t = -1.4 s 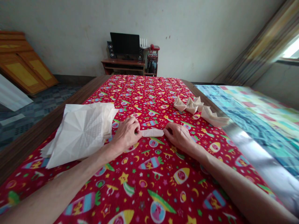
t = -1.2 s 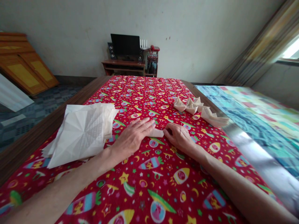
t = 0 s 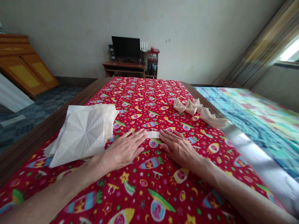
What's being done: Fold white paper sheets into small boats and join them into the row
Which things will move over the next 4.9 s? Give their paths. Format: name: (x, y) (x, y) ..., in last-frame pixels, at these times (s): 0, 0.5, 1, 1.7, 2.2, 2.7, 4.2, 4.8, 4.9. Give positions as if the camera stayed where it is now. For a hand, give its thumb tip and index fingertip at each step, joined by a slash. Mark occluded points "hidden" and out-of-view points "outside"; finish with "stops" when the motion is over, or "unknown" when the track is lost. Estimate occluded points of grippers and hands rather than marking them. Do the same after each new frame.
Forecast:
small white paper boat: (153, 134) (153, 133) (150, 135) (154, 141) (153, 140) (151, 133) (185, 97) (181, 98) (182, 98)
left hand: (143, 149)/(148, 138) (146, 133)/(150, 124) (148, 133)/(144, 120) (148, 139)/(153, 125) (155, 136)/(153, 125) (153, 134)/(151, 126) (151, 136)/(157, 139) stops
right hand: (162, 144)/(157, 136) (160, 137)/(161, 135) (156, 146)/(157, 149) (160, 138)/(162, 144) (159, 137)/(161, 142) (154, 143)/(150, 140) (187, 99)/(187, 101) (184, 99)/(184, 101) (184, 98)/(184, 101)

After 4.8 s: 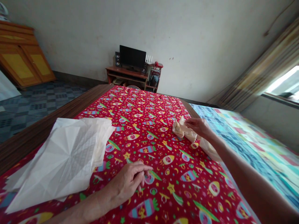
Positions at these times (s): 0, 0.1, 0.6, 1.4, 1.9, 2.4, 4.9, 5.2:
small white paper boat: (182, 122) (183, 122) (180, 122) (180, 126) (180, 125) (180, 126) (179, 130) (178, 130)
left hand: (147, 172)/(153, 172) (147, 172)/(153, 172) (146, 171)/(153, 172) (178, 124)/(178, 121) (179, 125)/(177, 122) (178, 123)/(176, 121) (181, 123)/(179, 121) (180, 122)/(179, 120)
right hand: (185, 124)/(185, 126) (185, 123)/(185, 125) (184, 123)/(183, 126) (183, 126)/(181, 127) (182, 128)/(183, 134) (182, 129)/(181, 131) (179, 129)/(180, 132) (176, 129)/(177, 128)

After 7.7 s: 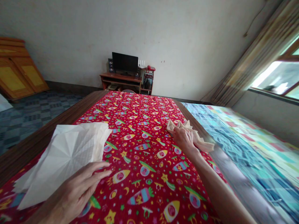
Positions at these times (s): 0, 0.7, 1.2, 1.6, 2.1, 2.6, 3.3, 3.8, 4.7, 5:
creased white paper sheet: (67, 158) (67, 158) (67, 158) (67, 158) (67, 158) (72, 156) (82, 153) (135, 160) (143, 166) (143, 159)
left hand: (99, 180)/(112, 174) (85, 181)/(94, 161) (86, 178)/(96, 167) (81, 180)/(94, 172) (87, 180)/(90, 171) unknown
right hand: (174, 131)/(175, 132) (151, 166)/(151, 169) (151, 166)/(152, 170) (151, 166)/(151, 170) (152, 166)/(152, 171) (151, 166)/(151, 170) (151, 167)/(150, 168) (153, 172)/(146, 171) (159, 178)/(153, 179) (156, 161)/(161, 170)

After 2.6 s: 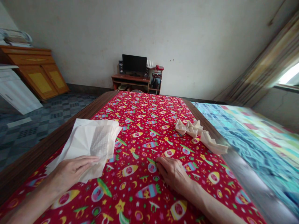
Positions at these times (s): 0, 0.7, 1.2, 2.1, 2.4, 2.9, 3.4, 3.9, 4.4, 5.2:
creased white paper sheet: (89, 145) (95, 148) (143, 158) (151, 163) (151, 156) (151, 152) (152, 149) (154, 147) (154, 148) (153, 151)
right hand: (159, 164)/(159, 168) (158, 164)/(157, 166) (160, 169)/(153, 168) (167, 176)/(160, 176) (163, 159)/(169, 168) (162, 150)/(166, 158) (162, 149)/(165, 155) (162, 148)/(165, 155) (163, 147)/(165, 151) (159, 183)/(157, 161)

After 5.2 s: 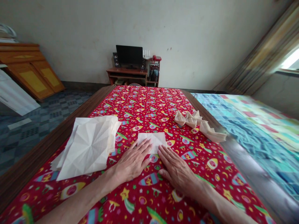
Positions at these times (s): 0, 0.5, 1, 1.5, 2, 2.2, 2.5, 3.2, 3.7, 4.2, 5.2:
creased white paper sheet: (153, 142) (152, 142) (152, 141) (152, 141) (150, 143) (151, 146) (153, 155) (153, 148) stops
left hand: (151, 160)/(154, 146) (148, 159)/(150, 146) (144, 145)/(147, 137) (136, 140)/(145, 136) (139, 144)/(147, 142) (140, 151)/(147, 150) (142, 163)/(150, 158) (144, 151)/(142, 155) (145, 148)/(141, 152) stops
right hand: (160, 171)/(158, 152) (158, 152)/(155, 147) (152, 154)/(150, 146) (150, 154)/(146, 151) (156, 150)/(150, 147) (161, 150)/(156, 148) (165, 160)/(161, 161) (163, 153)/(167, 161) (164, 152)/(167, 158) (165, 151)/(167, 156) (163, 149)/(167, 154)

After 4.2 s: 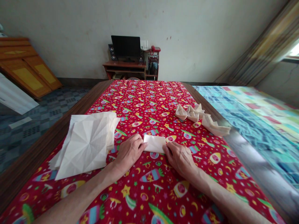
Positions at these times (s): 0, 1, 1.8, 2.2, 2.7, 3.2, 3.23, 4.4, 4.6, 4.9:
left hand: (146, 143)/(142, 147) (145, 143)/(142, 147) (157, 161)/(164, 149) (157, 164)/(162, 149) (148, 163)/(153, 150) (148, 151)/(151, 140) (148, 151)/(150, 140) (148, 150)/(155, 139) (151, 156)/(154, 152) (151, 160)/(157, 155)
right hand: (166, 146)/(168, 152) (164, 144)/(168, 149) (164, 144)/(168, 149) (162, 167)/(158, 150) (161, 165)/(157, 150) (163, 150)/(160, 139) (164, 149)/(161, 139) (164, 150)/(163, 153) (160, 154)/(161, 158) (160, 158)/(158, 161)

